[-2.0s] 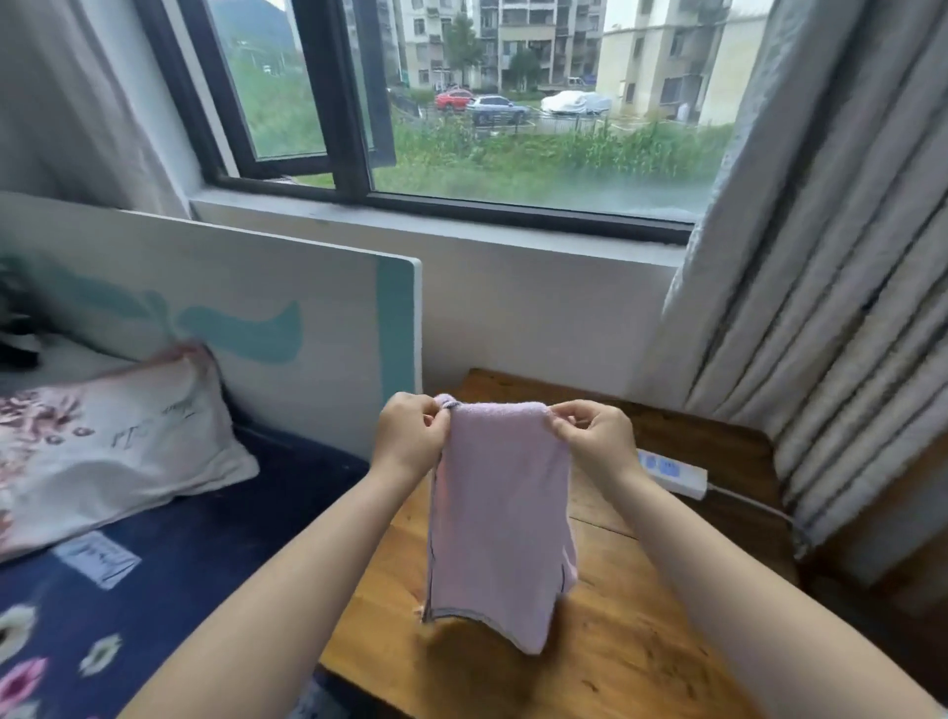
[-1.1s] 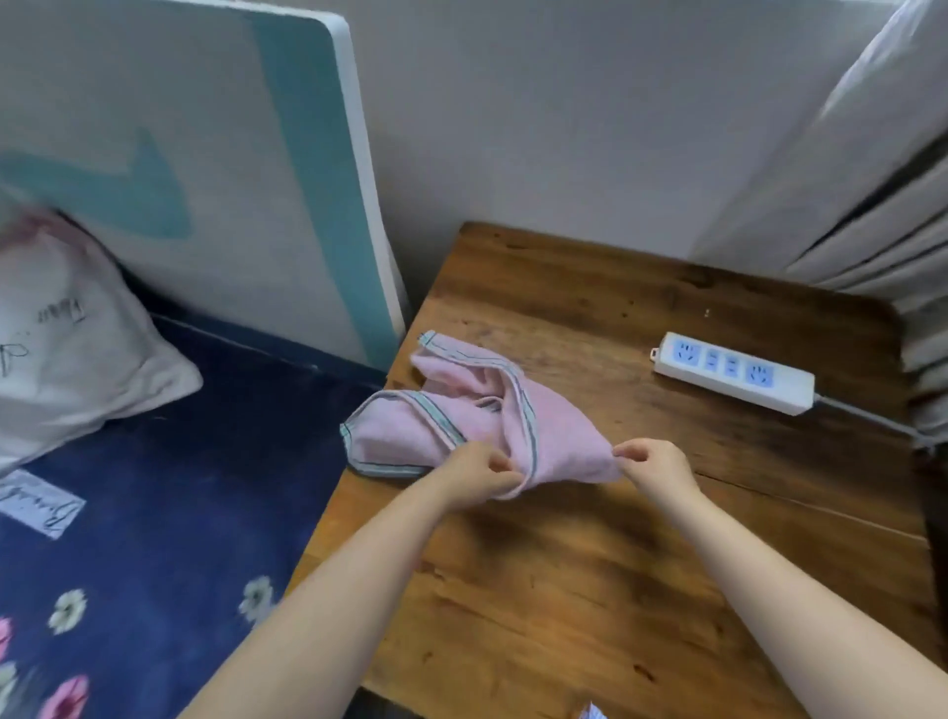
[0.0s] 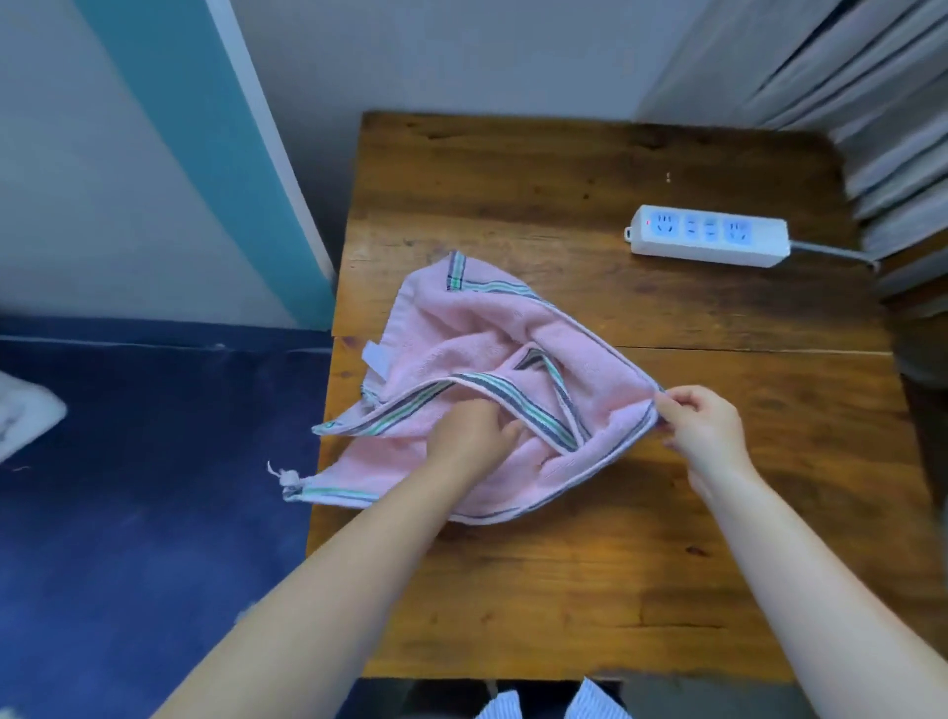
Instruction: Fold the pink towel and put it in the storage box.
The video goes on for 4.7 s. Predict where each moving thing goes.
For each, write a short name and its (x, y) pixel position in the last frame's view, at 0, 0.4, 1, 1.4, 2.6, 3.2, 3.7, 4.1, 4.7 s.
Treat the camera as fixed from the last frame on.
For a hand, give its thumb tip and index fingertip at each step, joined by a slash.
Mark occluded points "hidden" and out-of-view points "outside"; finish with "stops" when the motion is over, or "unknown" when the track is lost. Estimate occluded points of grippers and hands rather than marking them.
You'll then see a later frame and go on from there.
pink towel with striped edges: (481, 388) (492, 406) (569, 394) (570, 408) (528, 367) (516, 483) (517, 476) (524, 455) (516, 443)
left hand: (518, 421)/(493, 446) (576, 403)/(569, 435) (440, 259)/(448, 287) (444, 255)/(453, 269) (363, 391)/(338, 393) (360, 588)/(342, 582) (386, 344)/(387, 328) (401, 326)/(403, 340) (405, 324)/(406, 331)
right hand: (654, 393)/(653, 401) (675, 414)/(672, 412) (793, 361)/(791, 349) (770, 417)/(777, 415) (696, 406)/(680, 413) (674, 590)/(667, 590) (572, 369)/(571, 339) (580, 333)/(601, 355) (624, 326)/(604, 291)

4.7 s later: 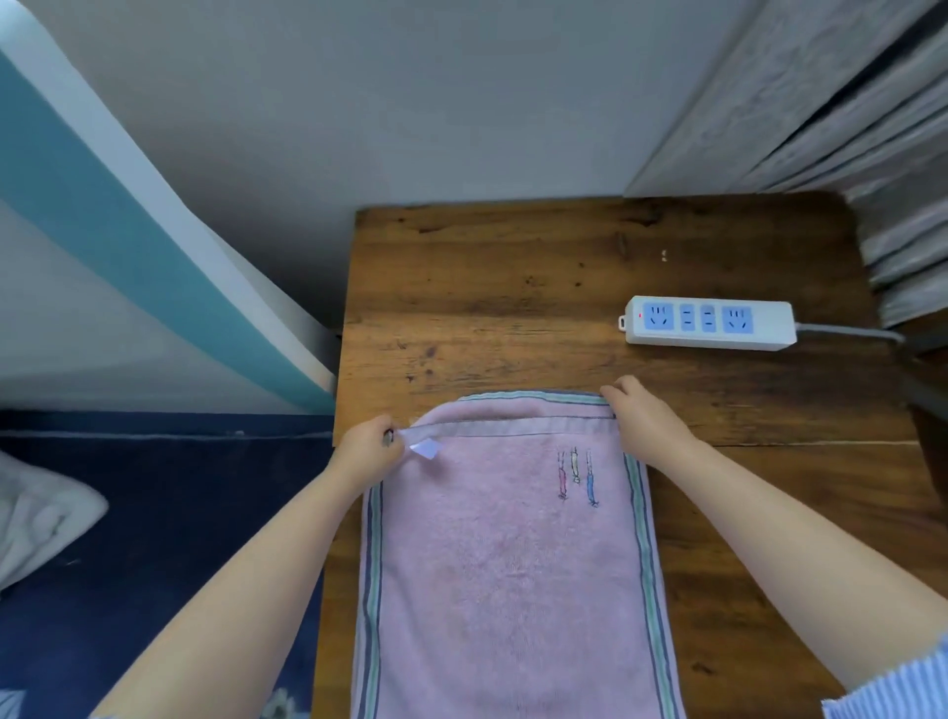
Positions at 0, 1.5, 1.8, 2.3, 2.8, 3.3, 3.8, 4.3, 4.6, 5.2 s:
pink towel with striped edges: (511, 560) (509, 591) (507, 606) (495, 645) outside outside (499, 527) (496, 518) (496, 525) (495, 540)
left hand: (400, 437)/(400, 448) (365, 441)/(363, 454) (351, 438)/(342, 445) (252, 379)/(257, 345) (63, 290)/(108, 302) (170, 234)/(164, 262) (258, 475)/(235, 512) (340, 664)/(360, 648) (341, 686)/(361, 658) (357, 407)/(350, 421)
right hand: (620, 427)/(600, 386) (629, 452)/(600, 428) (638, 438)/(647, 450) (777, 429)/(826, 460) outside outside/(933, 261) (785, 490)/(751, 471) (670, 674)/(635, 639) (644, 711)/(626, 672) (616, 403)/(643, 383)

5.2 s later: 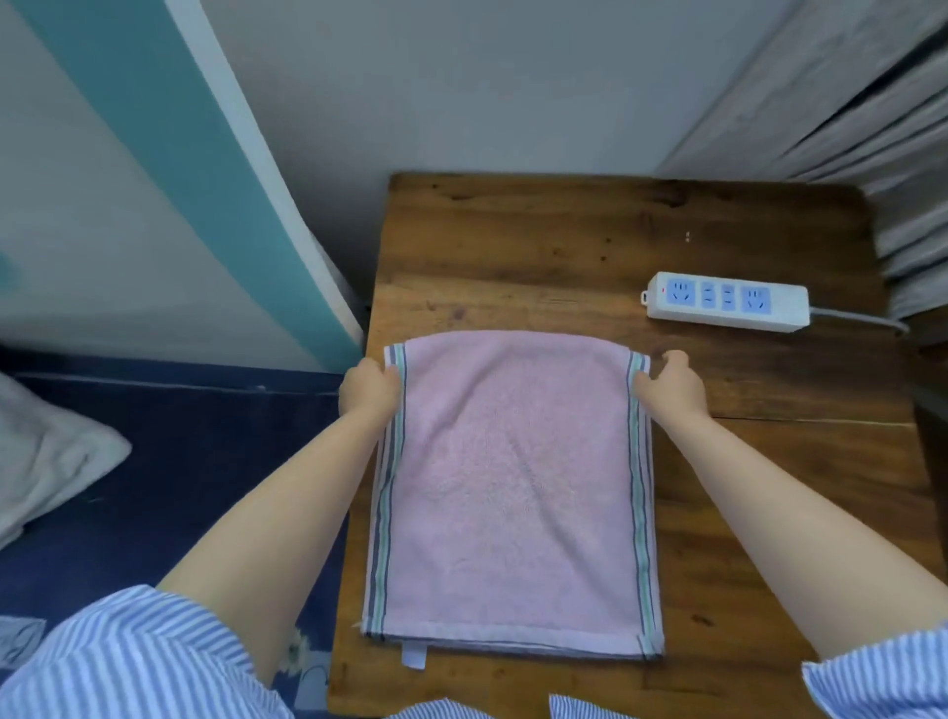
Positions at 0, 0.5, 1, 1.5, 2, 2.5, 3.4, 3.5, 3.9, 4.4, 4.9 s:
pink towel with striped edges: (514, 492) (515, 484) (515, 479) (515, 479) (515, 479) (512, 495) (526, 678) (526, 666) (524, 627) (524, 644) (521, 639)
left hand: (389, 360)/(380, 375) (378, 332)/(383, 344) (466, 358)/(465, 333) (430, 362)/(414, 330) (468, 492)/(450, 444) (450, 663)/(432, 603) (417, 660)/(422, 644) (419, 601)/(420, 595) (411, 524)/(409, 527) (468, 607)/(467, 582) (449, 642)/(434, 561)
right hand: (637, 371)/(662, 355) (645, 349)/(650, 339) (526, 386)/(518, 350) (596, 362)/(604, 328) (532, 502)/(542, 458) (593, 644)/(607, 604) (642, 665)/(653, 682) (646, 623)/(665, 651) (651, 569)/(646, 559) (554, 608)/(565, 558) (578, 671)/(590, 606)

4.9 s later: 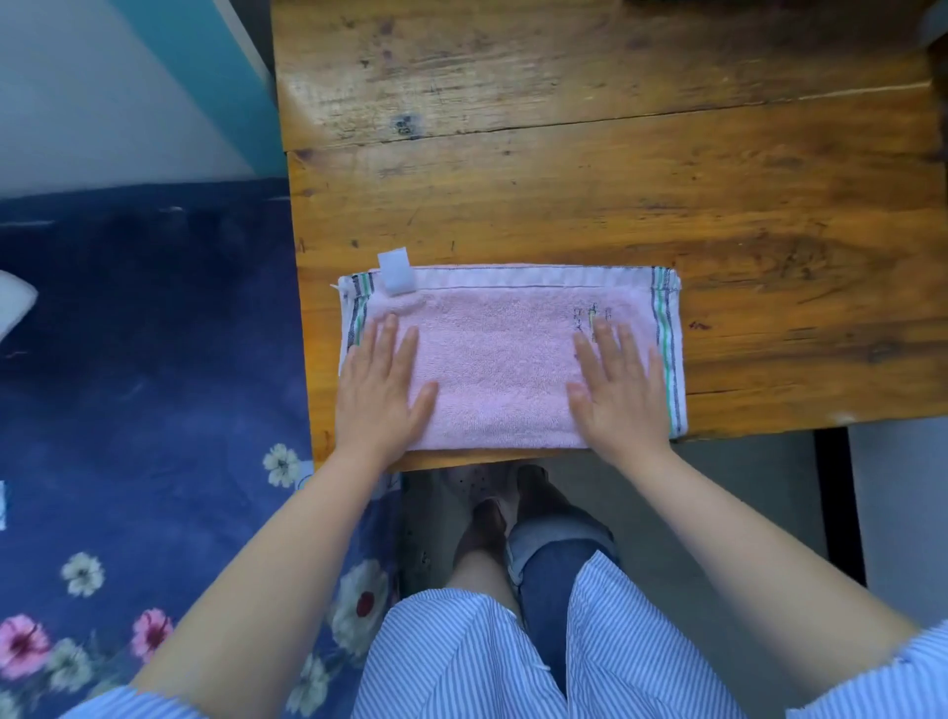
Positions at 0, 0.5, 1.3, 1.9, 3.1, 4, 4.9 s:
pink towel with striped edges: (510, 359) (510, 359) (512, 358) (512, 340) (414, 338) (428, 334) (98, 605)
left hand: (434, 382)/(407, 321) (469, 437)/(447, 385) (482, 430)/(474, 365) (527, 350)/(501, 287) (319, 398)/(326, 387) (416, 425)/(394, 345) outside
right hand: (575, 382)/(582, 327) (574, 450)/(580, 367) (659, 407)/(654, 352) (658, 292)/(662, 297) (416, 325)/(391, 331) (524, 417)/(484, 368) (218, 517)/(104, 442)

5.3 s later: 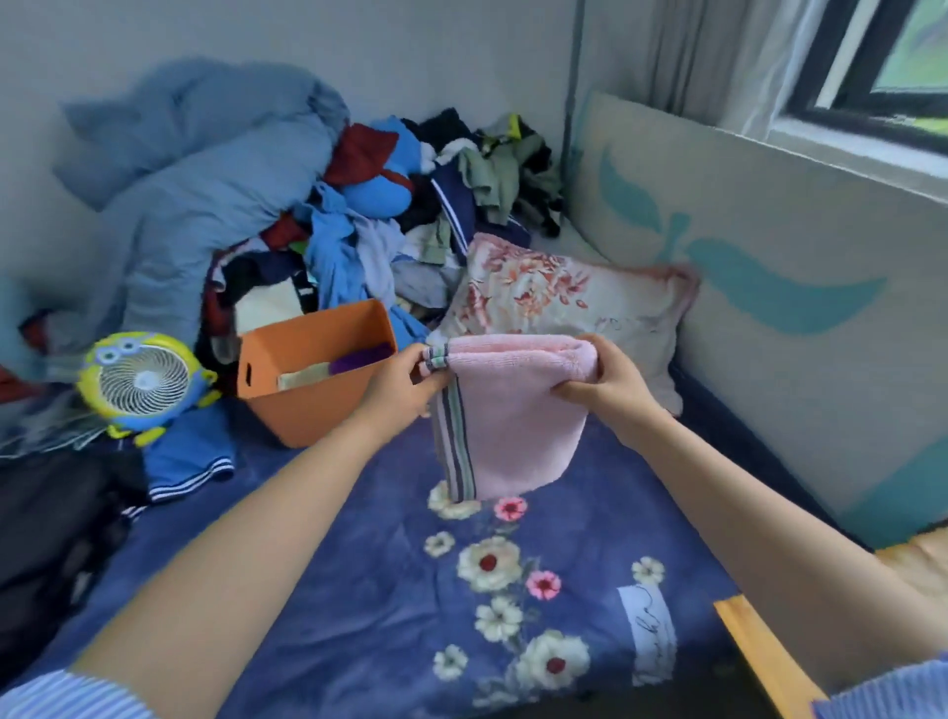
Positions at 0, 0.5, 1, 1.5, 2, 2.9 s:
pink towel with striped edges: (511, 412) (311, 358) (303, 275) (321, 317) (305, 389) (309, 395)
left hand: (452, 370)/(450, 362) (243, 311)/(246, 315) (250, 251)/(250, 259) (281, 297)/(283, 304) (273, 362)/(263, 371) (309, 390)/(301, 375)
right hand: (554, 390)/(558, 358) (340, 324)/(340, 305) (322, 255)/(324, 237) (332, 293)/(336, 283) (317, 362)/(331, 366) (318, 385)/(317, 371)

